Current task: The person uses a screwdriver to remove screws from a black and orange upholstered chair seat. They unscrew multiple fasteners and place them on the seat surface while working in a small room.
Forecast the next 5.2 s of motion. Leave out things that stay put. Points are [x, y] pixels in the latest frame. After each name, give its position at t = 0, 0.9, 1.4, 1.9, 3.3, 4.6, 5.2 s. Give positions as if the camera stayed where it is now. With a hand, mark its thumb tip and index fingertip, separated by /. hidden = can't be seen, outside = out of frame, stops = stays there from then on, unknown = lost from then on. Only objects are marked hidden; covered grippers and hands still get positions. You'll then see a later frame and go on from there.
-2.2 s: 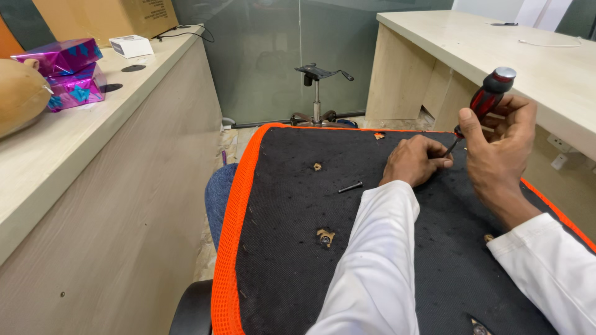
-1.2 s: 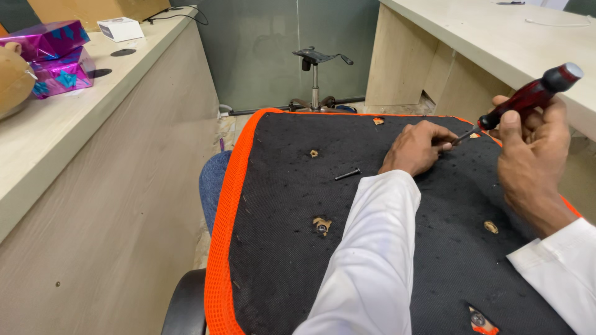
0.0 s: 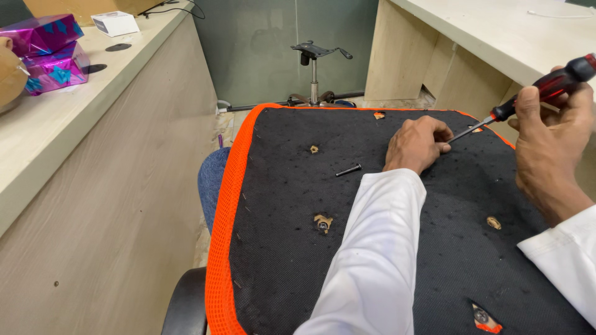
red and black screwdriver: [520, 103] [528, 105] [531, 106] [531, 107] [493, 114] [472, 116] [485, 118]
left hand: [448, 148]/[450, 137] [447, 145]/[451, 143] [444, 146]/[445, 138] [451, 160]/[449, 140] [423, 158]/[421, 141] [356, 146]/[364, 142] [350, 136]/[356, 129]
right hand: [526, 96]/[553, 76] [517, 92]/[551, 78] [536, 93]/[572, 76] [530, 93]/[563, 84] [504, 97]/[509, 89] [494, 93]/[488, 99] [500, 85]/[507, 88]

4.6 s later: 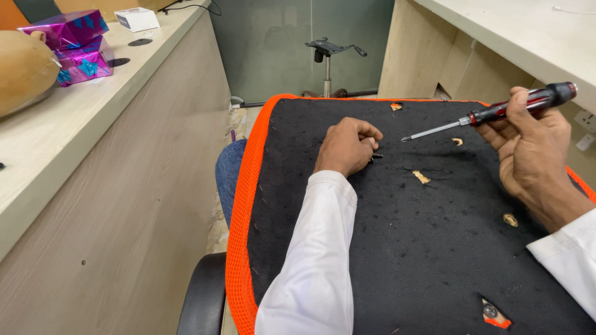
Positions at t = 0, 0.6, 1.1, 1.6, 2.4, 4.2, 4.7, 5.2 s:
red and black screwdriver: [495, 113] [509, 115] [526, 108] [542, 111] [570, 135] [565, 118] [547, 117] [544, 117]
left hand: [372, 142]/[380, 138] [366, 132]/[372, 125] [381, 135]/[381, 133] [431, 164]/[430, 160] [427, 168]/[427, 167] [429, 166]/[433, 156] [418, 149]/[417, 141] [361, 100]/[364, 94]
right hand: [519, 89]/[512, 96] [525, 81]/[533, 84] [536, 87]/[562, 73] [569, 95]/[587, 87] [565, 106]/[569, 106] [559, 105]/[558, 109] [572, 103]/[560, 115] [573, 108]/[556, 118]

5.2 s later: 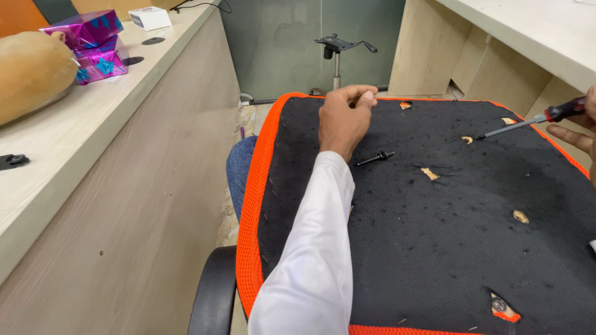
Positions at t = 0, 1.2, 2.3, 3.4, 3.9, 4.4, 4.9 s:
red and black screwdriver: [562, 112] [559, 108] [432, 143] [397, 125] [375, 125] [369, 120] [376, 121]
left hand: [371, 95]/[374, 89] [346, 214]/[343, 173] [338, 216]/[351, 196] [343, 208]/[345, 197] [340, 209]/[340, 201] [341, 210]/[338, 201] [349, 199]/[351, 191]
right hand: [593, 103]/[574, 113] [537, 114]/[544, 111] [447, 134]/[445, 111] [388, 133]/[394, 91] [365, 139]/[368, 91] [367, 141]/[374, 93] [361, 136]/[368, 108]

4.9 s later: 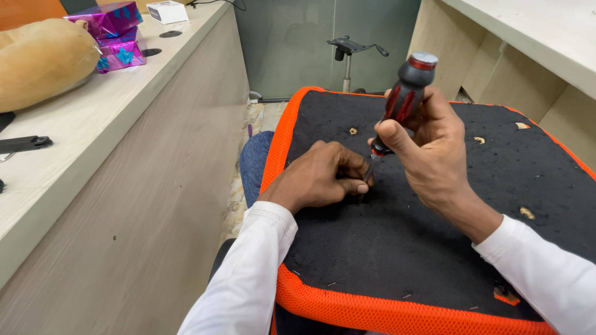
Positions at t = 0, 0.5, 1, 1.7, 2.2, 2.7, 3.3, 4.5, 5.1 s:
red and black screwdriver: [396, 114] [388, 112] [392, 113] [408, 118] [409, 120] [408, 120] [400, 115] [399, 118] [391, 122]
left hand: [364, 191]/[366, 183] [366, 191]/[371, 186] [368, 193]/[366, 185] [372, 193]/[370, 184] [362, 177]/[364, 168] [323, 149]/[321, 143] [308, 156]/[271, 130] [368, 205]/[364, 189] [366, 209]/[358, 199]
right hand: [381, 127]/[388, 101] [378, 125]/[374, 101] [380, 137]/[376, 105] [393, 128]/[391, 113] [397, 127]/[391, 115] [396, 127]/[389, 117] [392, 123]/[380, 115] [388, 131]/[381, 114] [383, 153]/[378, 115]

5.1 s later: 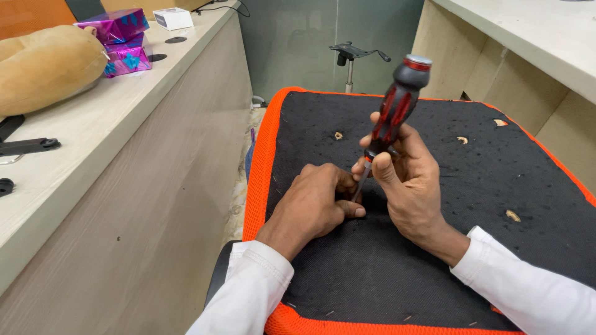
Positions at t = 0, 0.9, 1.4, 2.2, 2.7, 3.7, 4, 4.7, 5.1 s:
red and black screwdriver: [386, 127] [397, 125] [390, 131] [367, 127] [379, 124] [377, 122] [372, 119] [373, 117] [379, 115]
left hand: [363, 212]/[355, 202] [366, 209]/[359, 197] [363, 210]/[360, 200] [368, 200]/[372, 191] [366, 202]/[366, 192] [365, 201]/[355, 197] [368, 193]/[367, 184] [366, 196]/[366, 189] [367, 194]/[364, 192]
right hand: [378, 157]/[374, 119] [382, 152]/[380, 117] [376, 165]/[369, 126] [373, 163]/[373, 132] [377, 153]/[374, 132] [368, 164]/[360, 138] [377, 159]/[366, 136] [365, 165]/[357, 138] [361, 165]/[362, 133]

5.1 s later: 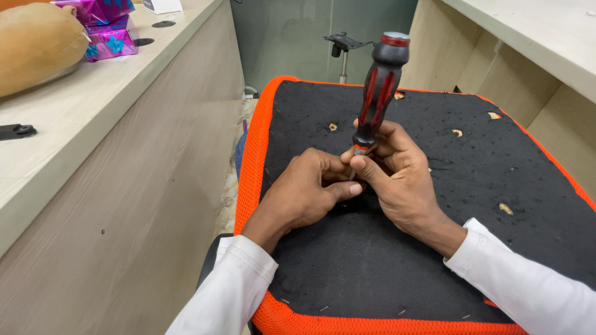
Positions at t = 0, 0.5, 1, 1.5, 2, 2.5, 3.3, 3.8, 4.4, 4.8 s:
red and black screwdriver: [373, 108] [372, 110] [377, 114] [385, 117] [365, 109] [379, 108] [390, 126] [376, 118] [379, 119] [383, 117]
left hand: [360, 189]/[356, 187] [358, 192]/[353, 187] [362, 196]/[349, 190] [360, 198]/[352, 191] [360, 199]/[357, 190] [360, 201]/[349, 198] [356, 202]/[353, 191] [358, 206]/[352, 190] stops
right hand: [354, 159]/[355, 126] [354, 162]/[355, 134] [351, 166]/[351, 141] [352, 168]/[349, 139] [355, 167]/[350, 134] [359, 161]/[354, 126] [353, 170]/[365, 119] [356, 163]/[356, 125] [357, 163]/[360, 119] [353, 166]/[357, 118]

